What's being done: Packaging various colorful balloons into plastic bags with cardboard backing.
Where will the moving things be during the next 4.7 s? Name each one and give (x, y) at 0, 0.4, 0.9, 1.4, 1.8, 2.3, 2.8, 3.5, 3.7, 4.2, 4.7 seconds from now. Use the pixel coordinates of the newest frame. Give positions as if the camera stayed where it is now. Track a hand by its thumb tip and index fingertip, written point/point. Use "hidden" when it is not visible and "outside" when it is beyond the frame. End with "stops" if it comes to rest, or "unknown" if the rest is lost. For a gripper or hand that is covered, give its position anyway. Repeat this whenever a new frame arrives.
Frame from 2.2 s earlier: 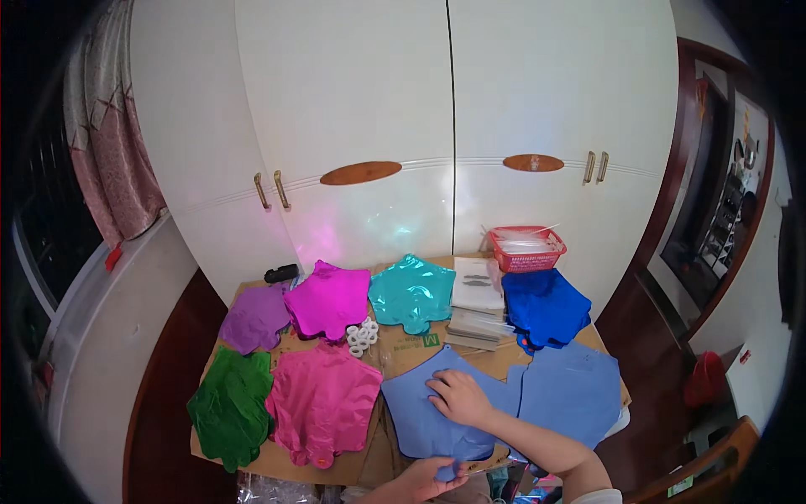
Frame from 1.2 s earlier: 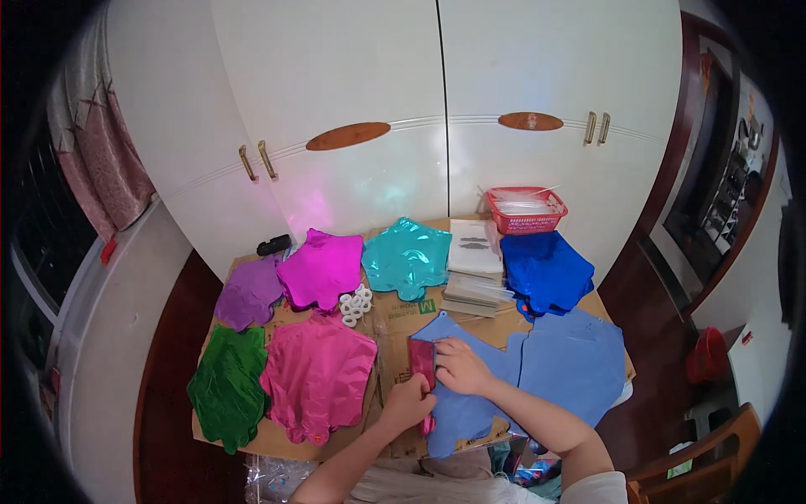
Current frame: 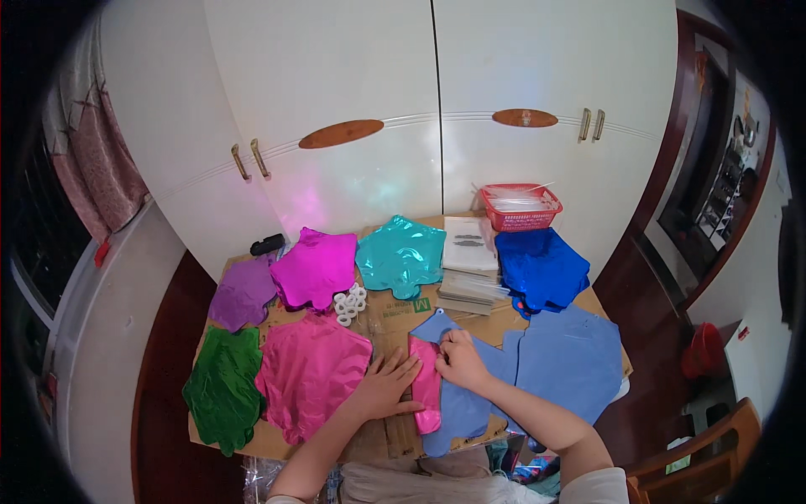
pink and blue star foil balloon bundle: (453, 391) (454, 377) (455, 380) (445, 385) (451, 385) (438, 382) (431, 369) (432, 371) (426, 368) (433, 380) (437, 384)
right hand: (440, 358)/(445, 356) (431, 411)/(430, 395) (435, 439)/(419, 426) (447, 398)/(444, 386) (463, 356)/(467, 333) (458, 400)/(469, 372) (435, 409)/(438, 382) (435, 415)/(434, 394) (434, 416)/(435, 399) (439, 423)/(434, 400) (475, 433)/(462, 417)

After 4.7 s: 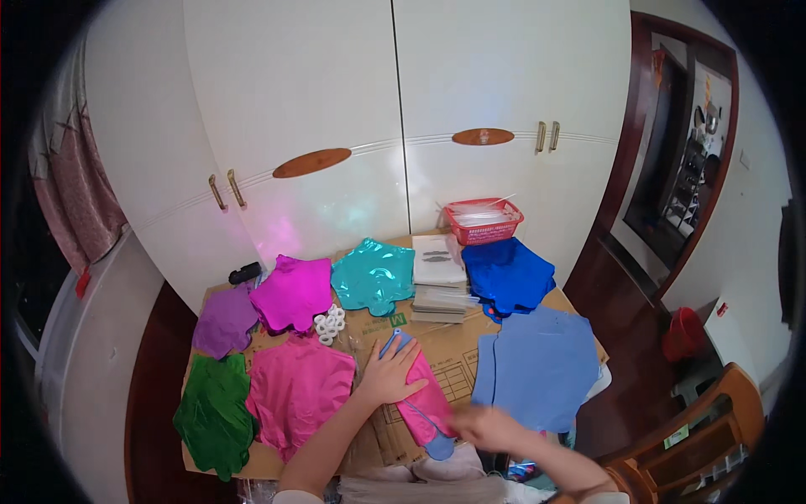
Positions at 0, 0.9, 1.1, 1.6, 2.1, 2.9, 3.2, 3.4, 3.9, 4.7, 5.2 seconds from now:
pink and blue star foil balloon bundle: (421, 393) (423, 394) (417, 392) (416, 389) (407, 383) (427, 406) (427, 409) (430, 412) (433, 416) (432, 419) (433, 450)
left hand: (423, 382)/(418, 344) (422, 369)/(416, 337) (408, 357)/(400, 326) (408, 392)/(394, 377) (398, 392)/(388, 382) (397, 407)/(409, 394) (396, 411)/(408, 398) (400, 412)/(411, 399) (399, 426)/(411, 400) (402, 438)/(411, 416) (415, 471)/(420, 460)
right hand: (463, 434)/(449, 420) (448, 432)/(444, 407) (432, 418)/(427, 403) (435, 417)/(421, 398) (426, 407)/(413, 389) (433, 417)/(423, 400) (442, 410)/(429, 386) (441, 395)/(426, 376) (445, 399)/(424, 384) (453, 429)/(426, 405) (459, 452)/(437, 442)

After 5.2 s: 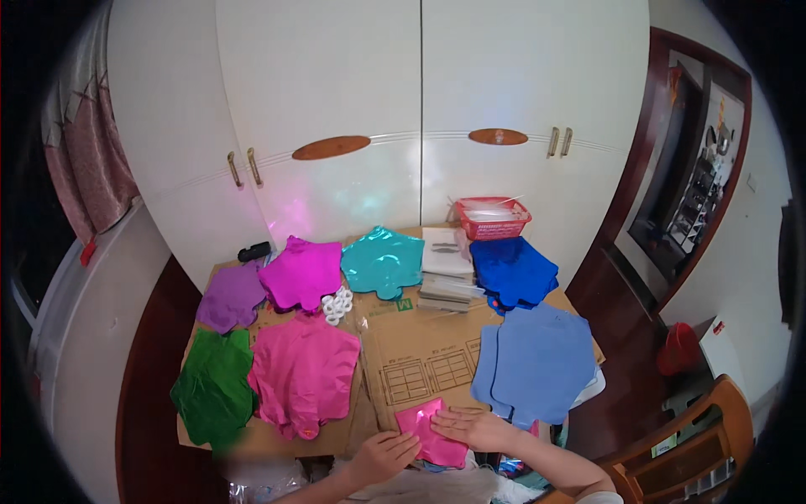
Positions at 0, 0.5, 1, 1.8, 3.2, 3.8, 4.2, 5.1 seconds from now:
pink and blue star foil balloon bundle: (431, 435) (421, 404) (424, 395) (423, 403) (429, 429) (410, 385) (405, 378) (398, 377)
cardboard backing card with blue barcode flap: hidden hidden hidden hidden (435, 334) (414, 371) stops
left hand: (411, 454)/(418, 443) (403, 404)/(397, 406) (399, 388)/(395, 384) (395, 404)/(399, 396) (413, 365)/(414, 364) (397, 431)/(394, 415) (406, 430)/(404, 404) (399, 408)/(408, 396)
right hand: (455, 439)/(435, 427) (440, 398)/(444, 401) (434, 373)/(436, 370) (436, 390)/(433, 379) (434, 446)/(425, 424) (406, 380)/(404, 377) (401, 383)/(404, 370) (405, 384)/(388, 361)

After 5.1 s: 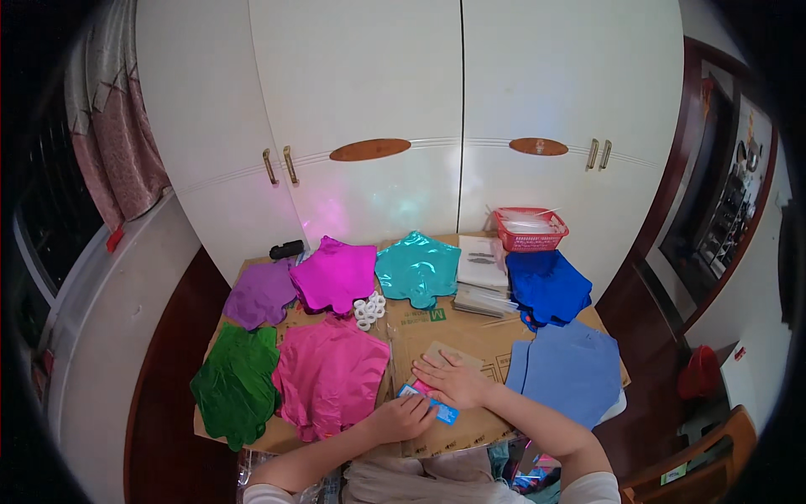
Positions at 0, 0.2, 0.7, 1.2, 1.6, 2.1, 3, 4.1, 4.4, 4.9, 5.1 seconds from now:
pink and blue star foil balloon bundle: (424, 387) (436, 395) (435, 401) (438, 401) (436, 400) (436, 401) (437, 400) (431, 395) (421, 392) (432, 420) (438, 420)
cardboard backing card with blue barcode flap: (441, 382) (440, 384) (434, 392) (436, 393) (434, 394) (433, 393) (435, 389) (427, 385) (418, 381) (433, 410) (438, 411)
small white ribbon roll: hidden hidden (375, 302) (425, 369) (428, 381) hidden hidden hidden hidden hidden hidden
clear plastic bag: hidden hidden hidden hidden hidden hidden (482, 262) (469, 344) (474, 349) (468, 349) (464, 349)
left hand: (423, 418)/(434, 407) (425, 424)/(435, 411) (438, 435)/(436, 427) (440, 435)/(440, 427) (438, 435)/(441, 424) (437, 434)/(439, 425) (445, 439)/(445, 428) (434, 425)/(434, 421) (423, 424)/(422, 415) (425, 451)/(428, 447) (430, 451)/(433, 447)
right hand: (431, 394)/(416, 370) (424, 390)/(408, 369) (374, 328)/(369, 322) (442, 386)/(438, 368) (430, 391)/(421, 378) (427, 394)/(432, 390) (458, 289)/(453, 278) (475, 366)/(475, 357) (477, 379)/(479, 370) (454, 376)/(460, 372) (447, 381)/(450, 376)

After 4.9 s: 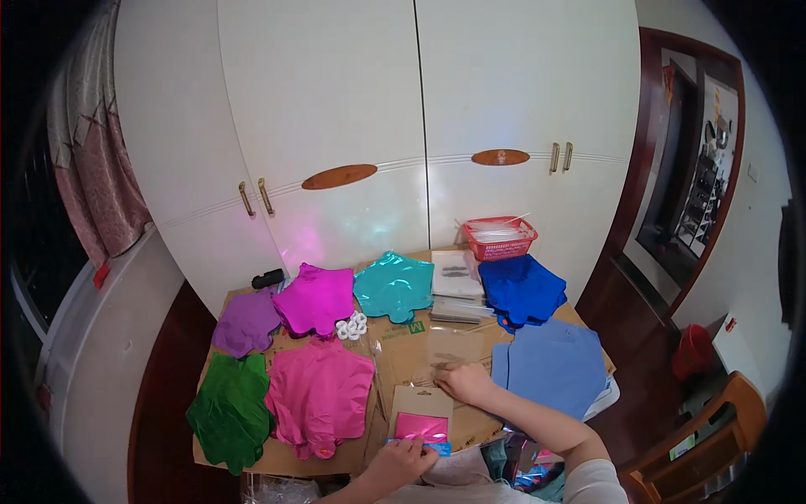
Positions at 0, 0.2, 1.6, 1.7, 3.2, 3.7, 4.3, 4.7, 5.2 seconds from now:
pink and blue star foil balloon bundle: (422, 427) (428, 426) (427, 391) (426, 389) (419, 392) (409, 387) (417, 396) (414, 409) (406, 436)
cardboard backing card with blue barcode flap: (422, 417) (427, 417) (425, 383) (425, 380) (418, 380) (406, 372) (415, 384) (416, 397) (414, 425)
clear plastic bag: (450, 357) (446, 357) (426, 368) (426, 366) (417, 372) (404, 366) (415, 381) (416, 395) (414, 425)
left hand: (419, 457)/(421, 453) (425, 457)/(427, 452) (424, 422)/(426, 417) (426, 420)/(428, 415) (392, 411)/(398, 413) (399, 416)/(399, 415) (404, 424)/(401, 421) (411, 433)/(407, 423) (387, 458)/(388, 442)
right hand: (439, 383)/(445, 380) (433, 389)/(435, 384) (447, 404)/(439, 395) (446, 409)/(439, 399) (443, 409)/(437, 408) (442, 416)/(433, 409) (442, 421)/(436, 421) (432, 436)/(428, 437) (458, 403)/(453, 404)

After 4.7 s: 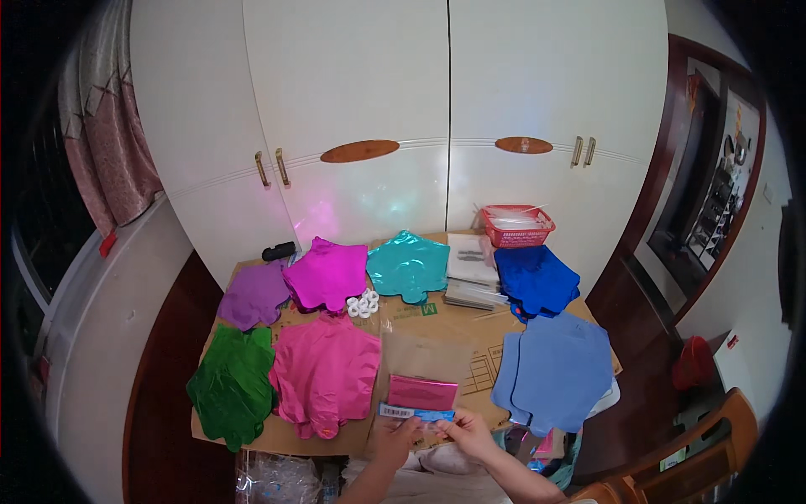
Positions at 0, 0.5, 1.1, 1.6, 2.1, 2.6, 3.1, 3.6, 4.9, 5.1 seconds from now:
pink and blue star foil balloon bundle: (422, 393) (412, 421) (414, 424) (435, 395) (443, 378) (443, 378) (442, 379) (442, 378) (434, 379) (430, 381)
cardboard backing card with blue barcode flap: (424, 381) (422, 410) (423, 415) (440, 387) (442, 372) (443, 372) (440, 373) (440, 373) (437, 374) (433, 375)
clear plastic bag: (424, 379) (422, 410) (423, 415) (439, 389) (442, 375) (441, 376) (439, 376) stops
left hand: (417, 418)/(414, 407) (390, 442)/(393, 425) (389, 441)/(391, 430) (400, 422)/(391, 411) (435, 436)/(434, 415) (411, 436)/(416, 421) (394, 443)/(402, 428) (398, 439)/(402, 429) (409, 406)/(401, 401) (433, 425)/(431, 418)
right hand: (438, 423)/(434, 423) (469, 390)/(463, 391) (470, 402)/(464, 399) (468, 369)/(468, 370) (472, 334)/(477, 328) (437, 426)/(434, 414) (432, 410)/(435, 388) (435, 406)/(434, 389) (437, 398)/(434, 378) (436, 398)/(429, 378)

